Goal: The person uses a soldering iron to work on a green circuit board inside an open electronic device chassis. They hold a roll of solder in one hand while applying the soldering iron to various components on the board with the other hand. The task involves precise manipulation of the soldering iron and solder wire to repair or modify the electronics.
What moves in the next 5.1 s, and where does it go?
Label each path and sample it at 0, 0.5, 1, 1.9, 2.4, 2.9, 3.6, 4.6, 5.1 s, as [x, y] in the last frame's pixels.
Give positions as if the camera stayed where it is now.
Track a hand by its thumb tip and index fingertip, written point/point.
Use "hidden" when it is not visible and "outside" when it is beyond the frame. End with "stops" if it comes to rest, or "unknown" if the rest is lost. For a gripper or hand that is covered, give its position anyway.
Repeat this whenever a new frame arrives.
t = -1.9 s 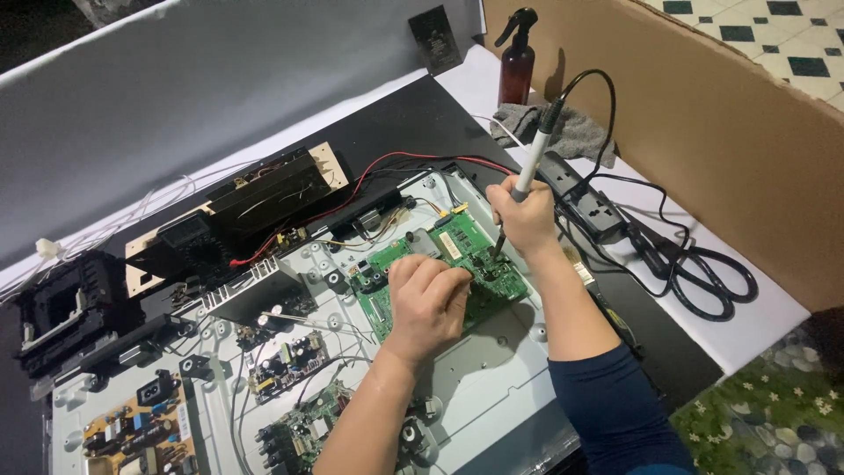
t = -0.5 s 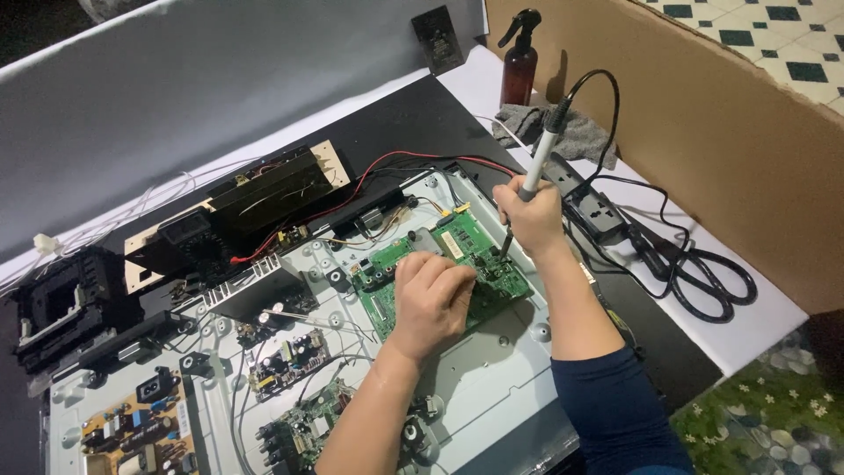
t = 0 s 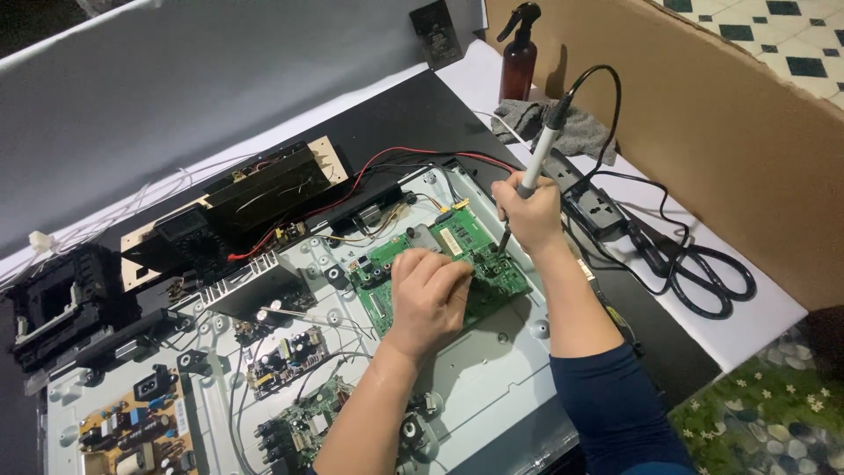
right hand: [497, 188]/[501, 212] [500, 188]/[502, 208] [502, 190]/[503, 208] [506, 184]/[508, 203] [495, 193]/[503, 213] [489, 198]/[503, 219] [484, 206]/[499, 222] stops

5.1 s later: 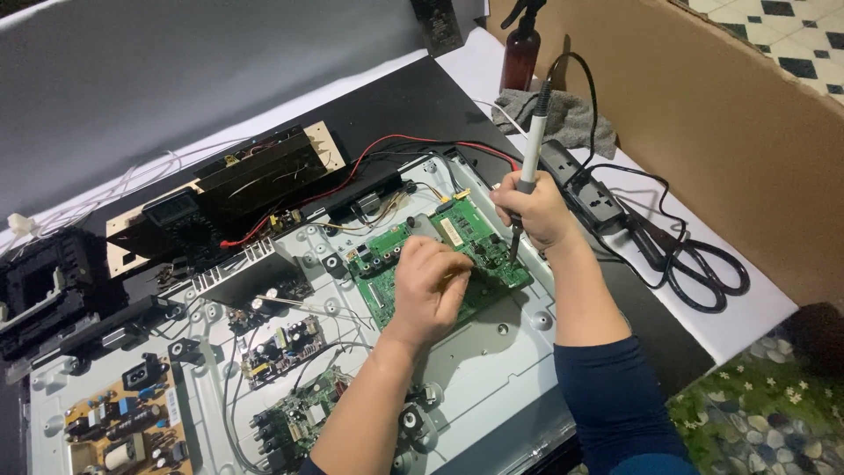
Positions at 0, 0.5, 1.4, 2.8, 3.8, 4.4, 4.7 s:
white and gray soldering iron: [529, 172] [521, 175] [509, 181] stops
left hand: [465, 269]/[469, 268] [465, 268]/[468, 269] [459, 277]/[464, 279] [457, 280]/[461, 281] [446, 282]/[453, 282] stops
right hand: [489, 196]/[504, 212] [482, 204]/[498, 217] [476, 213]/[491, 222] [474, 213]/[486, 218] stops

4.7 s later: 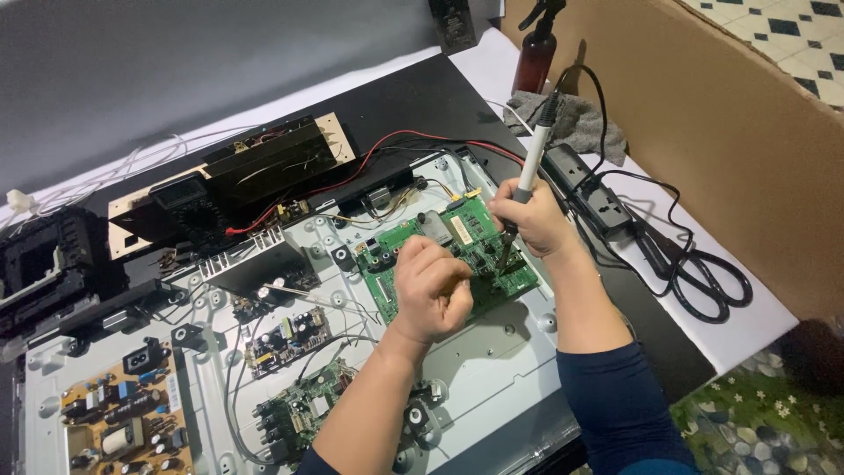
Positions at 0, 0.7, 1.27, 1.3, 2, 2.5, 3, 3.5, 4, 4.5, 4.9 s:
white and gray soldering iron: [526, 181] [525, 181] [527, 182] [525, 177] [541, 181] [540, 184] [519, 203] [547, 180] [536, 180] [528, 185] [526, 185]
yellow roll of solder wire: hidden hidden hidden hidden hidden hidden hidden hidden hidden [468, 361] [473, 344]
left hand: [461, 280]/[466, 280] [459, 279]/[465, 281] [454, 280]/[459, 278] [456, 281]/[460, 279] [454, 279]/[458, 278] [470, 298]/[473, 294] [471, 298]/[474, 297] [445, 276]/[451, 275] [454, 354]/[468, 364] [486, 358]/[483, 364] [490, 347]/[487, 345]
right hand: [484, 209]/[496, 217] [483, 207]/[495, 214] [483, 207]/[494, 215] [483, 207]/[493, 215] [482, 208]/[493, 215] [490, 200]/[505, 215] [475, 222]/[490, 235] [501, 202]/[517, 217] [497, 207]/[510, 215] [490, 214]/[501, 222] [488, 213]/[502, 222]

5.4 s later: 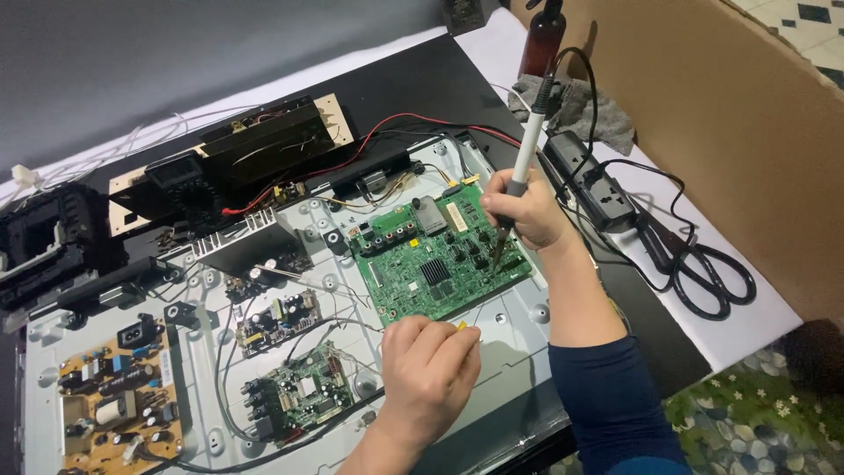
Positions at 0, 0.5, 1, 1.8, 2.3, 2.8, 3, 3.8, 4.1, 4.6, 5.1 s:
white and gray soldering iron: [520, 174] [510, 179] [510, 179] [513, 177] [522, 174] [520, 176] [525, 175] [527, 182] [540, 174] [531, 178] [530, 177]
yellow roll of solder wire: [458, 331] [458, 329] [459, 326] hidden hidden hidden hidden [401, 317] [435, 325] [441, 323] [446, 321]
left hand: [471, 333]/[471, 333] [474, 329]/[475, 332] [472, 330]/[472, 332] [469, 320]/[467, 322] [472, 322]/[470, 325] [473, 320]/[471, 322] [464, 321]/[461, 314] [395, 313]/[389, 300] [448, 317]/[450, 319] [461, 314]/[460, 314] [465, 310]/[464, 314]
right hand: [480, 202]/[493, 213] [473, 210]/[490, 219] [473, 211]/[487, 217] [476, 205]/[493, 215] [482, 203]/[499, 212] [481, 205]/[494, 214] [484, 204]/[496, 214] [485, 218]/[499, 224] [497, 198]/[509, 211] [486, 205]/[499, 213] [487, 203]/[500, 212]

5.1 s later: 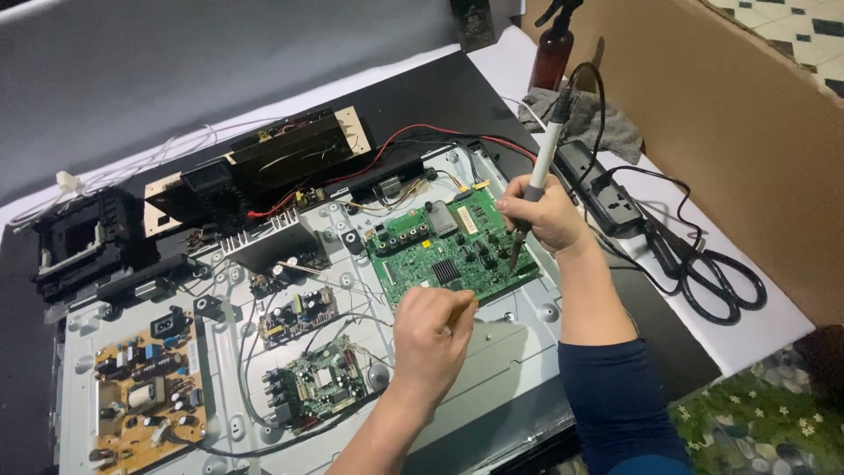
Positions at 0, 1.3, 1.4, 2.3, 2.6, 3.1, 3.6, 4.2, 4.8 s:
white and gray soldering iron: [537, 179] [528, 183] [527, 183] [523, 184] [519, 186] [518, 184] [517, 184] [515, 189] [523, 181]
yellow roll of solder wire: [456, 311] [450, 317] [450, 317] [444, 322] [443, 321] [432, 320] stops
left hand: [474, 301]/[473, 305] [467, 301]/[470, 307] [468, 302]/[469, 307] [458, 306]/[462, 311] [456, 306]/[461, 312] [444, 308]/[447, 316] [446, 309]/[448, 317] [445, 311]/[449, 322] [451, 306]/[452, 316]
right hand: [496, 204]/[508, 213] [490, 208]/[503, 216] [489, 208]/[503, 216] [486, 210]/[500, 215] [482, 212]/[496, 217] [477, 210]/[489, 216] [477, 209]/[490, 213] [476, 214]/[488, 219] [480, 206]/[495, 214]

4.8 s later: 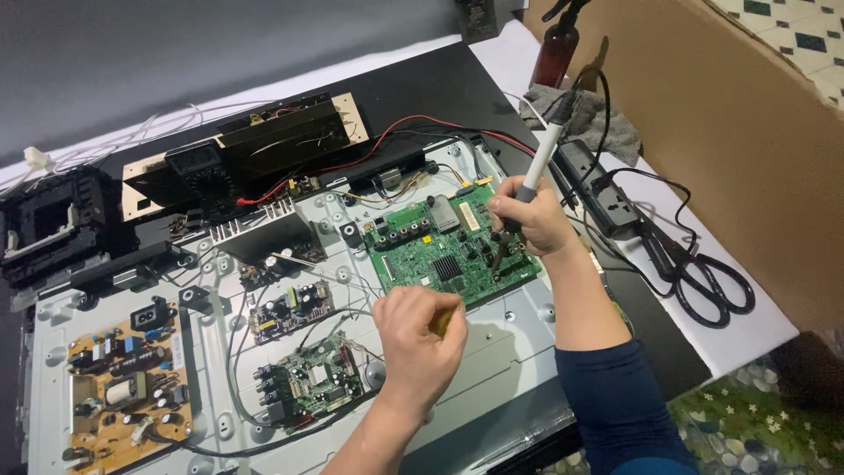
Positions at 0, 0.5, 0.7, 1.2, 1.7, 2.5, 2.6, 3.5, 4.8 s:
yellow roll of solder wire: [440, 321] [445, 321] [445, 322] [445, 322] [423, 317] [427, 317] [419, 315] stops
left hand: [457, 305]/[458, 316] [456, 311]/[460, 320] [457, 311]/[460, 319] [459, 312]/[461, 321] [438, 303]/[440, 311] [445, 305]/[447, 312] [434, 302]/[438, 310] stops

